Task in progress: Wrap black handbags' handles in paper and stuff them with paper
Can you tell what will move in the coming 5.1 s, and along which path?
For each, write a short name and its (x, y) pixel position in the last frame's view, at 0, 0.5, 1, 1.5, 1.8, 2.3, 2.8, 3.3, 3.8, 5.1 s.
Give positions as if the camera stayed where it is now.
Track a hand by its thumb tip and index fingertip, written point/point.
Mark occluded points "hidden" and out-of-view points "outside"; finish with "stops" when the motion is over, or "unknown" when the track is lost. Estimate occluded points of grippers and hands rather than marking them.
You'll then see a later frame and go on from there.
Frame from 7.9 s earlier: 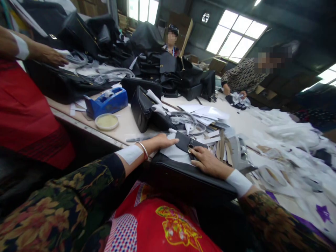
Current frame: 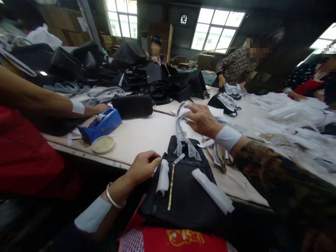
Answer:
black handbag with gold zipper and wrapped straps: (184, 188) (185, 187) (186, 190) (187, 189) (188, 191) (186, 191) (185, 188) (185, 170) (183, 170) (185, 189)
left hand: (162, 158)/(162, 161) (183, 148)/(175, 149) (176, 153)/(173, 153) (171, 179)/(168, 165) (174, 161)/(173, 156) (185, 134)/(183, 134) (196, 152)/(198, 152) (186, 134)/(187, 137) unknown
right hand: (188, 121)/(184, 116) (207, 168)/(204, 166) (219, 190)/(208, 178) (217, 214)/(213, 184) (219, 199)/(216, 178) (225, 199)/(220, 181) (210, 121)/(194, 128) outside/(314, 23) (217, 108)/(212, 102) (186, 139)/(183, 139)

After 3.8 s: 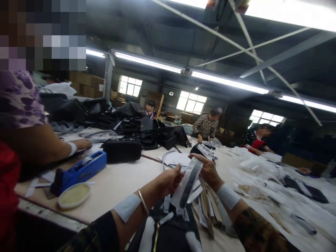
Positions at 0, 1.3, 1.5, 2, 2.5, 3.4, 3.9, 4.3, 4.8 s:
black handbag with gold zipper and wrapped straps: (168, 230) (168, 248) (168, 245) outside outside outside outside outside outside
right hand: (193, 161)/(190, 156) (172, 191)/(170, 191) (179, 187)/(176, 181) (165, 195)/(166, 203) (169, 197)/(168, 202) (172, 194)/(176, 204) (175, 205)/(177, 212) (178, 204)/(178, 210) (176, 201)/(175, 208)

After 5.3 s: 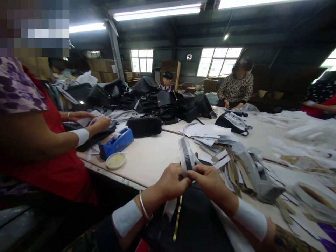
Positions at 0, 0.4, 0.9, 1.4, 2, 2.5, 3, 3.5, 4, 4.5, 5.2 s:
left hand: (190, 180)/(188, 184) (189, 168)/(188, 172) (192, 179)/(194, 182) (188, 170)/(188, 172) (187, 175)/(185, 180) (190, 183)/(193, 184) (192, 169)/(191, 175) (192, 186)/(193, 188) (191, 182)/(189, 184) (191, 174)/(180, 181) (179, 183)/(171, 189)
right hand: (188, 172)/(197, 180) (189, 176)/(191, 183) (190, 168)/(194, 177) (190, 179)/(190, 185) (185, 176)/(188, 181) (190, 172)/(193, 179) (188, 176)/(187, 179) (192, 169)/(198, 177) (192, 176)/(195, 184) (186, 187)/(189, 191) unknown

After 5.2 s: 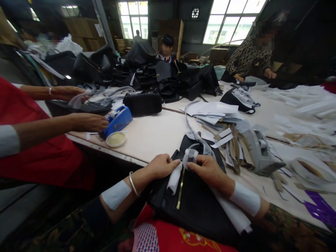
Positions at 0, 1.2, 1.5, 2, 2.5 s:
black handbag with gold zipper and wrapped straps: (193, 190) (203, 193) (202, 194) (203, 195) (206, 196)
left hand: (180, 160)/(173, 166) (186, 182)/(183, 181) (186, 182)/(181, 187) (189, 178)/(184, 178) (198, 178)/(192, 177)

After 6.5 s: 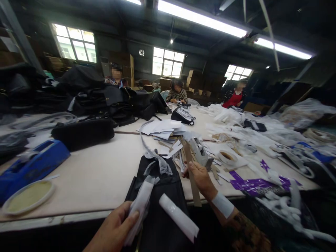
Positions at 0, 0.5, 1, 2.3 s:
brown cardboard strip: (192, 172) (199, 183) hidden (188, 171)
right hand: (190, 162)/(186, 166) (193, 163)/(193, 165) unknown

